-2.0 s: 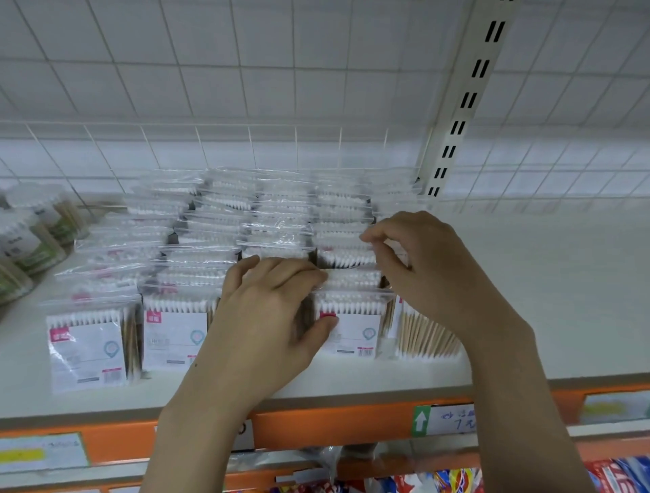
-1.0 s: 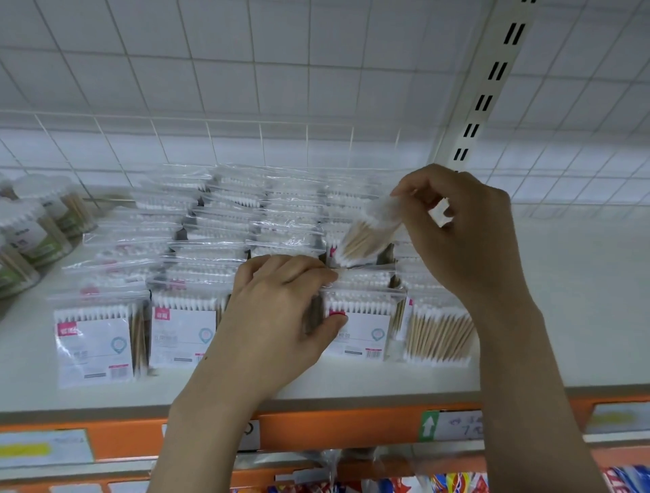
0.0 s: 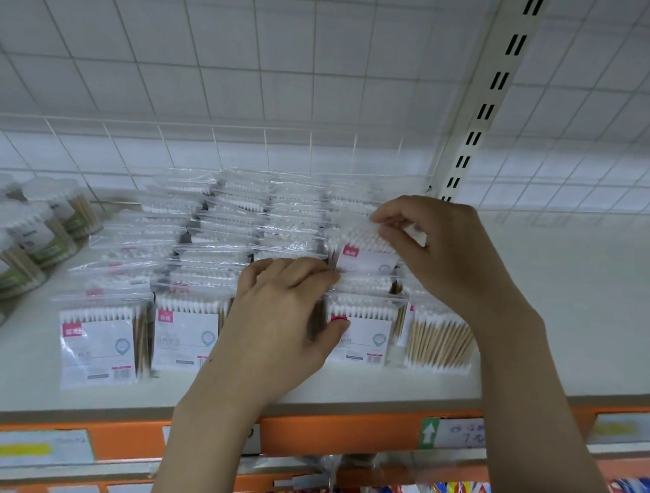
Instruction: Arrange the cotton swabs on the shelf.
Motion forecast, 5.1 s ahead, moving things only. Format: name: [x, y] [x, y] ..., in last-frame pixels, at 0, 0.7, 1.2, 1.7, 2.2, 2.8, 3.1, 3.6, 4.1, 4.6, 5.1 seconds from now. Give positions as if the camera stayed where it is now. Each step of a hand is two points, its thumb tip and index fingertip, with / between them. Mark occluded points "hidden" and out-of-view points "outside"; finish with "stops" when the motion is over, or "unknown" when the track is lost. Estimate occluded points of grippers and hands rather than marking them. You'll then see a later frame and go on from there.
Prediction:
bag of cotton swabs: hidden hidden [346, 218] [346, 218] [346, 218] [342, 219] [353, 200] [379, 165] [367, 207] [379, 217] [379, 217]
left hand: [345, 327]/[335, 284] [341, 258]/[335, 234] [336, 248]/[338, 250] [336, 249]/[336, 259] [338, 245]/[342, 244] [336, 250]/[337, 249] [338, 249]/[339, 249] [341, 248]/[342, 242] [340, 246]/[342, 237] [348, 230]/[344, 215] [351, 229]/[344, 226]
right hand: [384, 223]/[369, 216] [383, 224]/[359, 216] [379, 220]/[356, 219] [361, 222]/[352, 226] [370, 212]/[357, 208] [354, 212]/[351, 215] [374, 170]/[369, 181] [403, 153]/[389, 150] [370, 189]/[355, 189] [378, 186]/[356, 190] [363, 193]/[358, 199]

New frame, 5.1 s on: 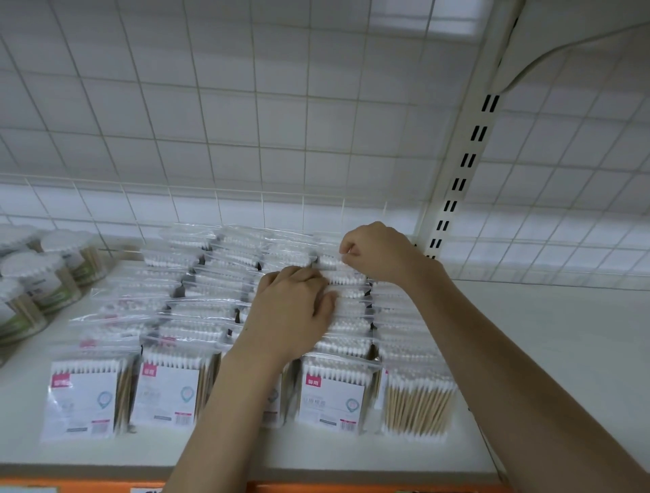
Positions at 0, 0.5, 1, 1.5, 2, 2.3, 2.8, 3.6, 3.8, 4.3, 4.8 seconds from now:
bag of cotton swabs: [343, 275] [352, 237] [354, 231] [343, 263] [347, 267] [347, 267] [347, 267] [347, 267] [347, 267] hidden hidden
bag of cotton swabs: hidden hidden [335, 254] [335, 254] [335, 254] [337, 250] [346, 243] [360, 222] [351, 226] [343, 256] [345, 255]
left hand: [333, 289]/[329, 284] [333, 288]/[331, 281] [332, 288]/[331, 280] [333, 288]/[332, 276] [333, 274]/[330, 275] [333, 276]/[332, 276] [333, 276]/[334, 271] [333, 276]/[335, 267] [334, 276]/[335, 266] [334, 277]/[333, 263] [333, 277]/[325, 274]
right hand: [349, 252]/[345, 257] [378, 204]/[366, 209] [383, 211]/[372, 210] [354, 243]/[343, 243] [356, 236]/[339, 241] [350, 230]/[344, 231] [356, 219]/[351, 226] [382, 193]/[374, 185] [371, 194]/[357, 194] [347, 232]/[334, 238] [378, 243]/[357, 238]

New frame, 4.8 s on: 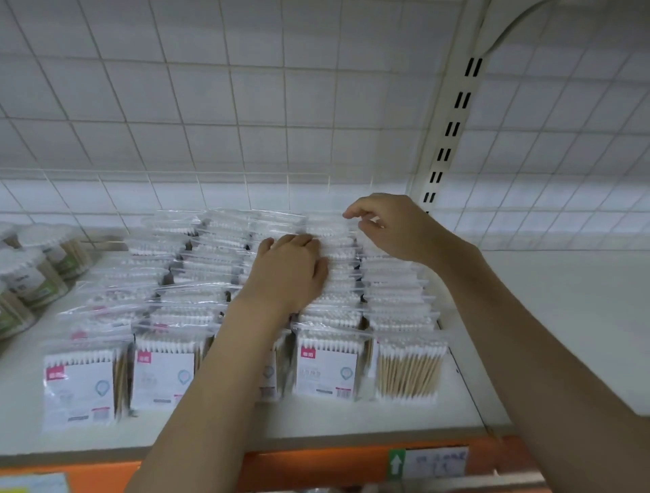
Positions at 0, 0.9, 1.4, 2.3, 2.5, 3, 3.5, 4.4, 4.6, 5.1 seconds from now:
bag of cotton swabs: [409, 371] [409, 377] [440, 400] [502, 359] [488, 353] [403, 374] stops
left hand: [322, 255]/[314, 253] [328, 370]/[337, 329] [321, 369]/[341, 327] [360, 361]/[363, 324] [357, 363]/[365, 322] [378, 360]/[375, 320] [392, 386]/[379, 314] [378, 382]/[381, 305] [347, 360]/[372, 300] [358, 349]/[374, 288]
right hand: [364, 219]/[344, 215] [417, 366]/[398, 336] [459, 374]/[432, 369] [529, 366]/[527, 336] [524, 361]/[507, 329] [424, 357]/[404, 341] [435, 346]/[415, 320] [421, 319]/[405, 309] stops

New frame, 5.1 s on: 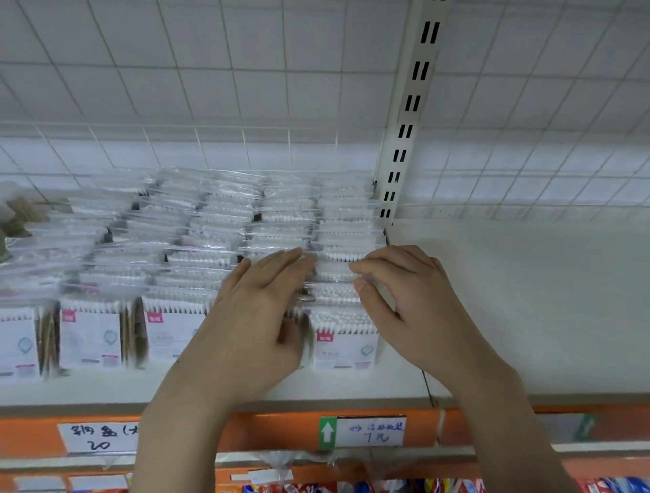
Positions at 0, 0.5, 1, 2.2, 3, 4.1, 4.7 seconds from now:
bag of cotton swabs: hidden hidden hidden [348, 209] [347, 208] [377, 162] [381, 190]
left hand: [290, 313]/[318, 249] [341, 261]/[341, 247] [343, 260]/[342, 255] [345, 244]/[342, 212] [356, 230]/[344, 232] stops
right hand: [362, 280]/[352, 271] [376, 256]/[363, 244] [375, 232]/[359, 222] [375, 201]/[362, 183] [362, 205]/[356, 207] [401, 159]/[408, 160] [399, 179]/[388, 169]

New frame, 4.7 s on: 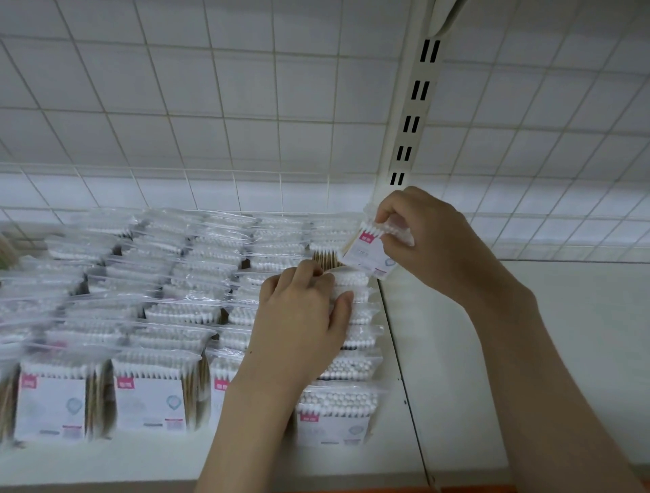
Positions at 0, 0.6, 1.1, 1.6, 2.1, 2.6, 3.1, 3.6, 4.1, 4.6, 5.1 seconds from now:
bag of cotton swabs: [373, 247] [341, 261] [346, 265] [346, 265] [346, 265] [346, 265] hidden hidden hidden hidden hidden
bag of cotton swabs: [325, 256] [325, 256] [325, 256] [336, 248] [359, 228] [368, 210] [352, 250] [342, 253] [343, 253] hidden hidden
bag of cotton swabs: hidden hidden hidden hidden hidden [335, 244] [335, 244] [335, 244] [335, 244] [333, 235] [348, 206]
left hand: [346, 289]/[333, 284] [345, 287]/[334, 273] [346, 285]/[329, 252] [347, 284]/[331, 258] [346, 286]/[331, 258] [346, 286]/[331, 256] [346, 285]/[332, 256] [348, 285]/[334, 259] [354, 258]/[334, 258] [351, 267]/[331, 255] [350, 270]/[332, 258]
right hand: [391, 231]/[380, 221] [379, 252]/[355, 243] [373, 234]/[359, 225] [349, 238]/[346, 243] [386, 193]/[377, 200] [394, 198]/[388, 187] [363, 224]/[345, 216] [361, 237]/[364, 233] [366, 233]/[357, 232] [346, 219]/[339, 212] [375, 172]/[366, 183]

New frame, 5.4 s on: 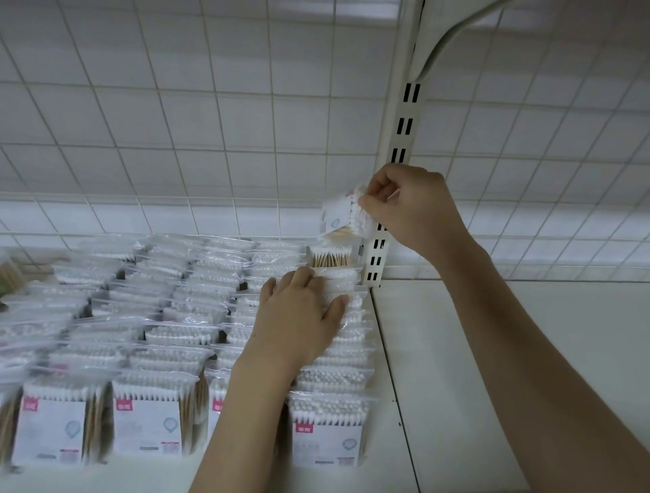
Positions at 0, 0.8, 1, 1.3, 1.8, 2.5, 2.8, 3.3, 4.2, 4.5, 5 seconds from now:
bag of cotton swabs: [344, 218] [330, 263] [331, 268] [338, 270] hidden hidden hidden hidden hidden hidden hidden
bag of cotton swabs: [331, 256] [331, 256] [331, 256] [331, 256] [324, 251] [323, 242] [327, 220] [347, 221] [324, 255] [322, 257] hidden
left hand: [344, 292]/[327, 278] [344, 292]/[326, 272] [343, 293]/[324, 266] [344, 294]/[324, 272] [343, 295]/[323, 281] [343, 294]/[324, 280] [341, 295]/[323, 279] [340, 294]/[323, 278] [341, 295]/[321, 281] [345, 281]/[323, 272] [242, 404]/[254, 329]
right hand: [365, 196]/[370, 199] [342, 245]/[328, 246] [343, 250]/[321, 255] [346, 247]/[325, 249] [353, 240]/[343, 236] [339, 221]/[336, 228] [358, 200]/[357, 212] [375, 197]/[356, 182] [343, 239]/[327, 241] [336, 237]/[328, 232] [308, 390]/[303, 355]

